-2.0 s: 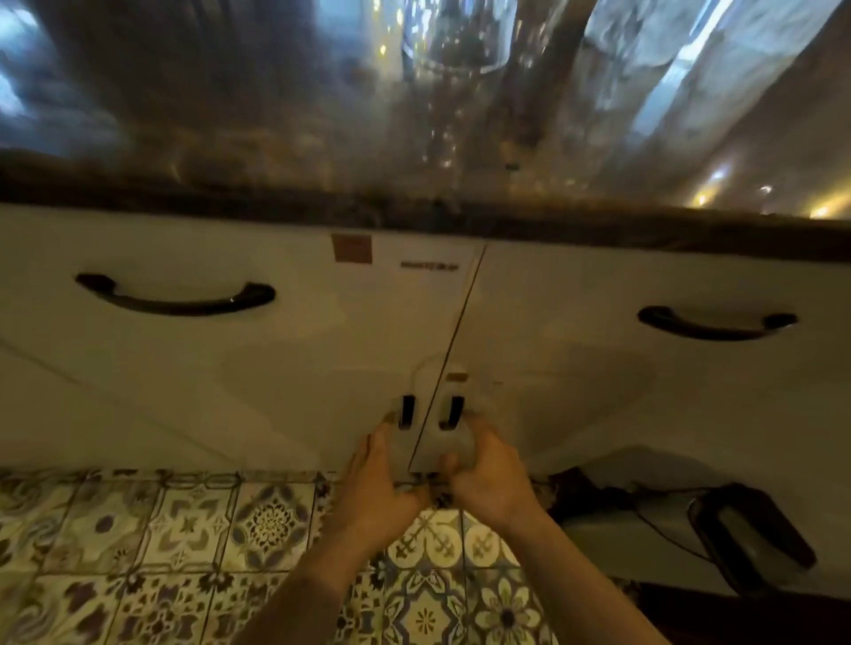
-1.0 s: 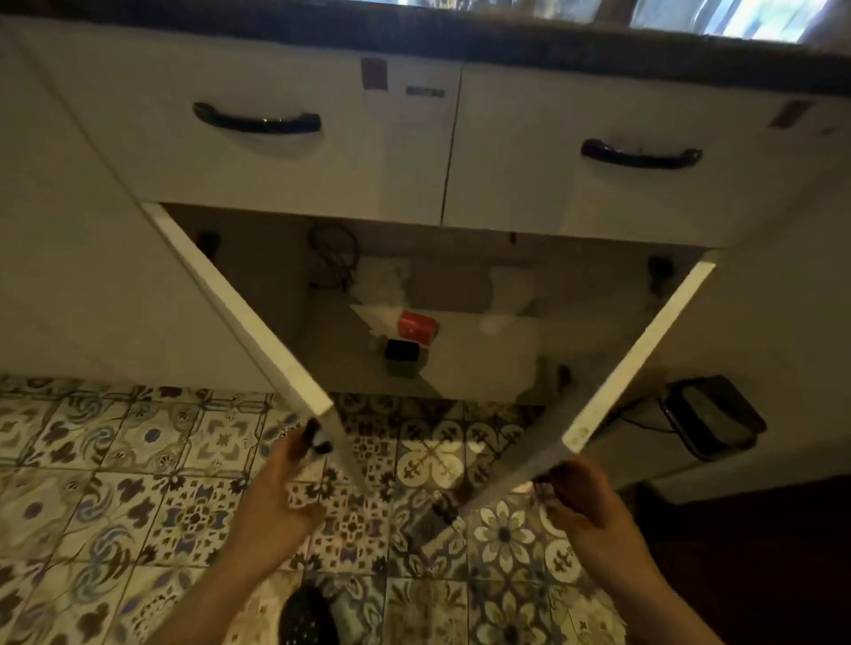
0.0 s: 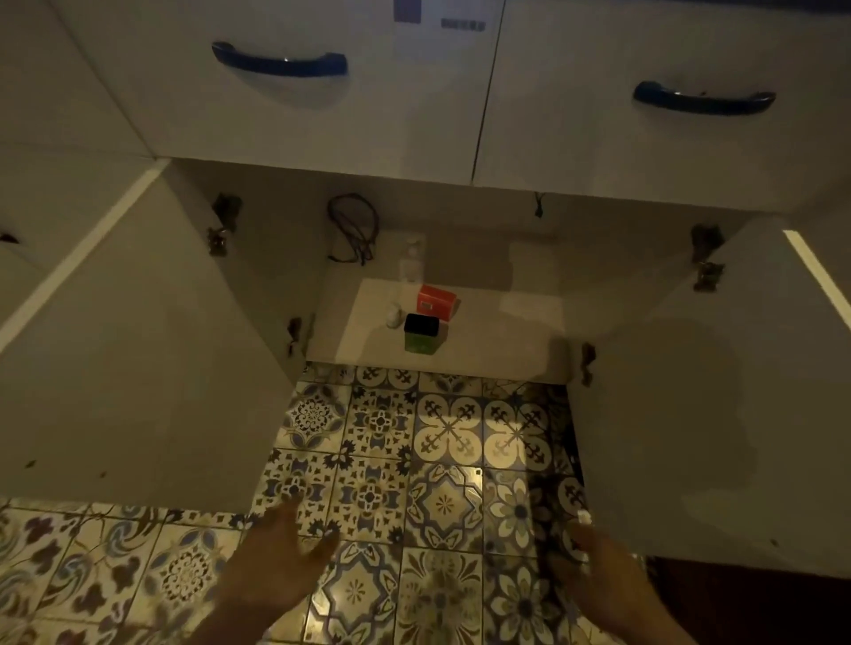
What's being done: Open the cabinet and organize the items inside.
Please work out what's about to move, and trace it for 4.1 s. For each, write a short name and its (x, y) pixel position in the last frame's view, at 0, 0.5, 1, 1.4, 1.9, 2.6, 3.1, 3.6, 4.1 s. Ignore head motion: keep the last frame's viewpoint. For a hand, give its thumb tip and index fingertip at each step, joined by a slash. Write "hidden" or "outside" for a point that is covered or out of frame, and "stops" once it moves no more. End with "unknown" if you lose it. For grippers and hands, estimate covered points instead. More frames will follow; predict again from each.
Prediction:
small white bottle: (394, 315) (394, 315) (394, 315) (394, 315) (378, 307) (340, 290) (336, 288) hidden hidden
green tin with black lid: (422, 334) (422, 334) (422, 334) (422, 334) (411, 332) (373, 319) (364, 316) (341, 310) (334, 306)
left hand: (340, 518)/(295, 479) (445, 368)/(434, 296) (393, 341)/(388, 298) (396, 332)/(395, 294) (377, 314)/(379, 301) (341, 294)/(342, 275) (368, 323)/(369, 291) (336, 316)/(339, 295) (325, 307)/(328, 287)
right hand: (538, 547)/(547, 522) (465, 363)/(472, 306) (420, 337)/(426, 306) (415, 332)/(423, 306) (410, 332)/(408, 317) (366, 327)/(369, 301) (362, 324)/(366, 293) (426, 314)/(436, 290) (442, 305)/(441, 295)

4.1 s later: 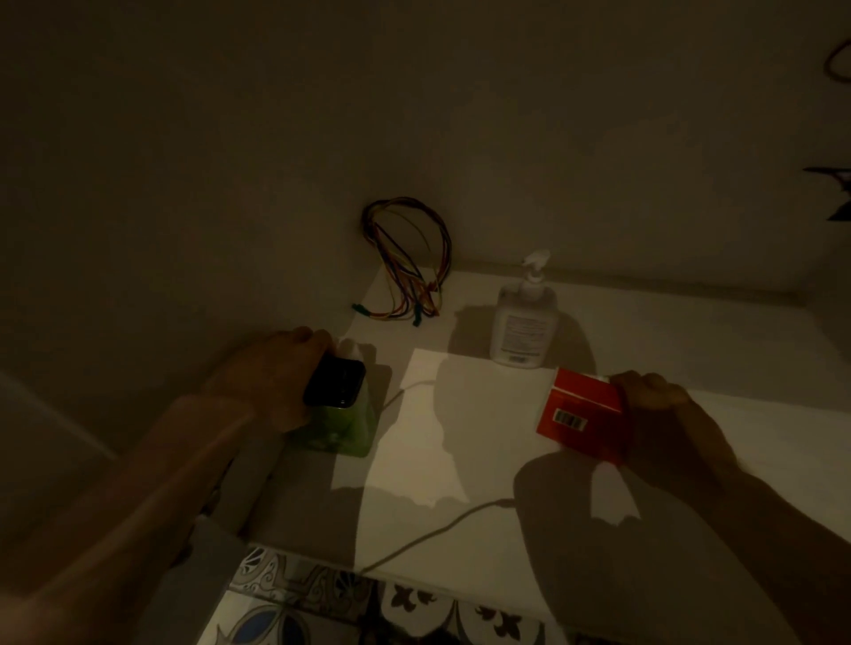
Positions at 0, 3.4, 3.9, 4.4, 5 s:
red packet: (585, 416) (312, 461) stops
white pump bottle: (525, 318) (383, 315) (379, 290) (373, 314) (373, 314)
right hand: (620, 423)/(612, 394) (369, 315)/(384, 289) (454, 350)/(476, 320) (603, 434)/(630, 408) (628, 491)/(650, 460)

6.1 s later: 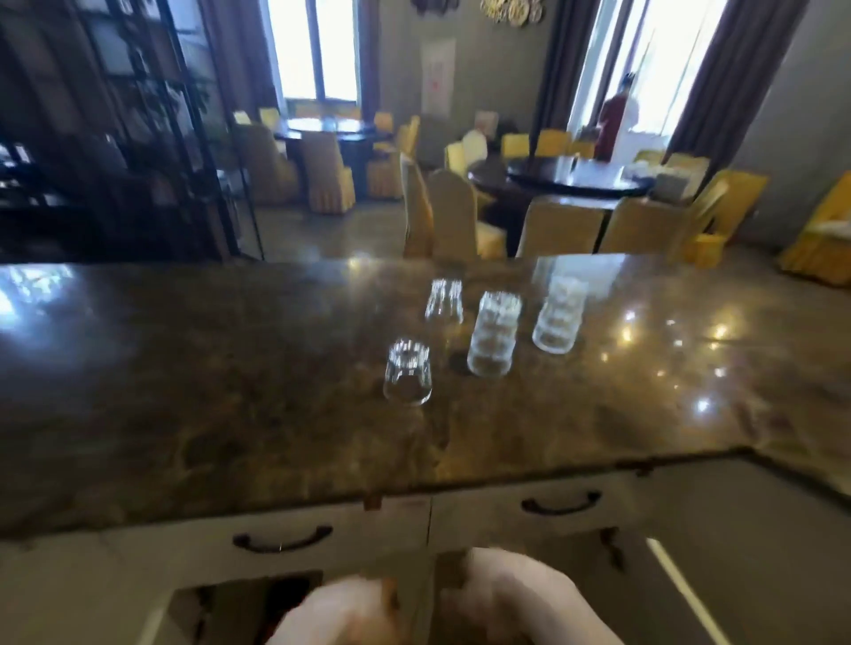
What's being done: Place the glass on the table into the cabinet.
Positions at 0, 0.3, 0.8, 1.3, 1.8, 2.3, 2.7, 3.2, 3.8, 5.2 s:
short clear glass: (408, 372) (408, 372) (408, 372) (408, 372) (414, 334) (416, 327) (430, 333) stops
short clear glass: (445, 301) (445, 301) (445, 301) (445, 301) (445, 301) (445, 301) (445, 301) (445, 301) (433, 270) (367, 328)
tall textured glass: (493, 334) (493, 334) (493, 334) (493, 334) (490, 328) (507, 298) stops
left hand: (405, 615)/(397, 602) (426, 379)/(413, 339) (414, 297)/(390, 219) (431, 378)/(434, 302) (432, 351)/(409, 322) (445, 348)/(415, 300) (459, 355)/(428, 305) (451, 277)/(443, 247) (445, 287)/(430, 260) (392, 356)/(359, 318)
right hand: (447, 599)/(455, 580) (461, 374)/(474, 359) (461, 292)/(481, 215) (484, 328)/(468, 266) (491, 318)/(487, 302) (487, 327)/(505, 295) (483, 337)/(503, 301) (542, 271)/(523, 238) (564, 302)/(560, 290) (540, 330)/(569, 302)

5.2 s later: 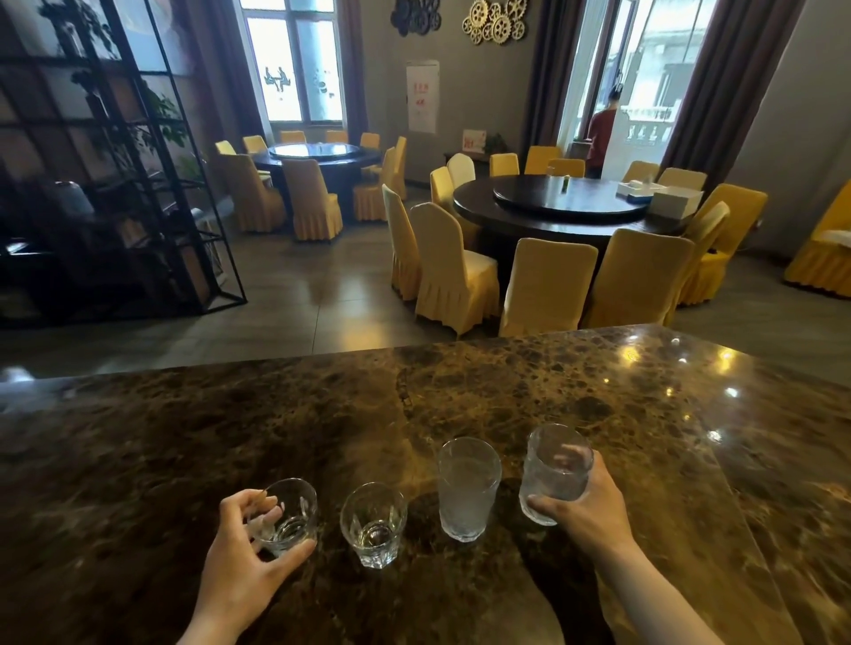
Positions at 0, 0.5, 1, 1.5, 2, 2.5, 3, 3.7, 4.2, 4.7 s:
short clear glass: (374, 525) (374, 525) (364, 529) (350, 485) (334, 495) (337, 484) stops
short clear glass: (283, 516) (284, 522) (285, 516) (294, 594) (350, 601) (366, 620) stops
tall textured glass: (468, 488) (468, 488) (468, 488) (468, 488) (468, 488) (468, 488) (477, 492) (447, 465) (459, 472) (460, 472)
tall textured glass: (555, 473) (550, 477) (550, 477) (550, 477) (550, 477) (550, 477) (551, 477) (492, 575) (475, 587) (476, 587)
left hand: (317, 559)/(272, 501) (320, 570)/(259, 482) (319, 539)/(290, 446) (328, 633)/(313, 523) (383, 635)/(364, 526) (477, 506)/(444, 413) (495, 503)/(478, 423) (470, 472)/(448, 402) (481, 480)/(462, 410) (486, 475)/(462, 397)
right hand: (521, 503)/(558, 452) (572, 494)/(599, 428) (366, 560)/(349, 464) (349, 512)/(336, 444) (336, 519)/(317, 445) (492, 430)/(479, 370) (548, 489)/(531, 415) (489, 611)/(466, 493) (468, 627)/(448, 502) (454, 629)/(450, 501)

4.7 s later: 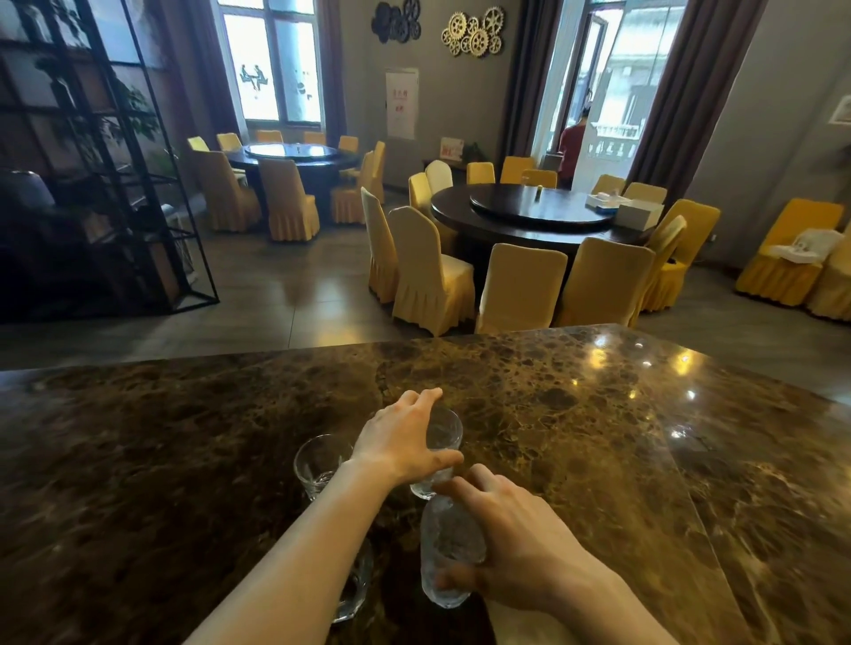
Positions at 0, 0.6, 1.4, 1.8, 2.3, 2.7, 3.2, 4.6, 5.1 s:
short clear glass: (322, 465) (322, 465) (316, 475) (316, 477) (302, 496) outside outside outside outside
short clear glass: (354, 582) (354, 582) (348, 569) (337, 571) outside outside outside outside outside
tall textured glass: (451, 549) (437, 580) stops
left hand: (461, 451)/(439, 382) (377, 571)/(341, 463) (372, 591)/(342, 498) (356, 591)/(339, 508) outside/(268, 562) outside outside outside outside
right hand: (432, 580)/(429, 472) (344, 440)/(332, 387) (331, 487)/(296, 442) (333, 489)/(296, 443) (318, 517)/(278, 450) outside/(278, 592) outside outside outside

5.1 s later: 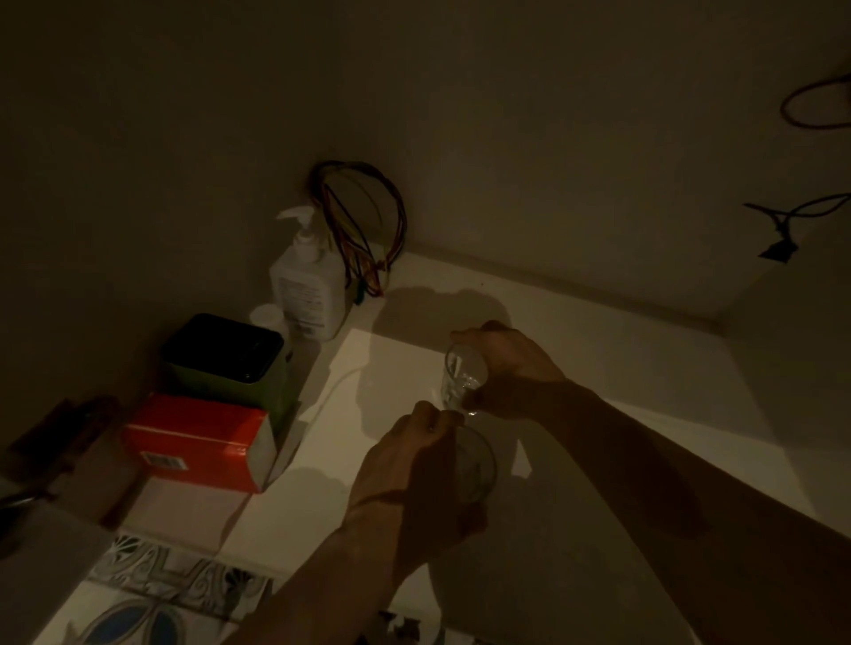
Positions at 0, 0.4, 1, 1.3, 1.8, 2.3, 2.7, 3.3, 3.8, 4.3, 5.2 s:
left hand: (486, 509)/(465, 408) (487, 503)/(466, 402) (495, 511)/(469, 402) (511, 469)/(469, 393) (536, 456)/(499, 377) outside/(594, 542) unknown
right hand: (458, 401)/(451, 331) (449, 398)/(444, 341) (463, 416)/(468, 323) (498, 420)/(517, 362) (551, 477)/(576, 418) outside/(763, 573) unknown

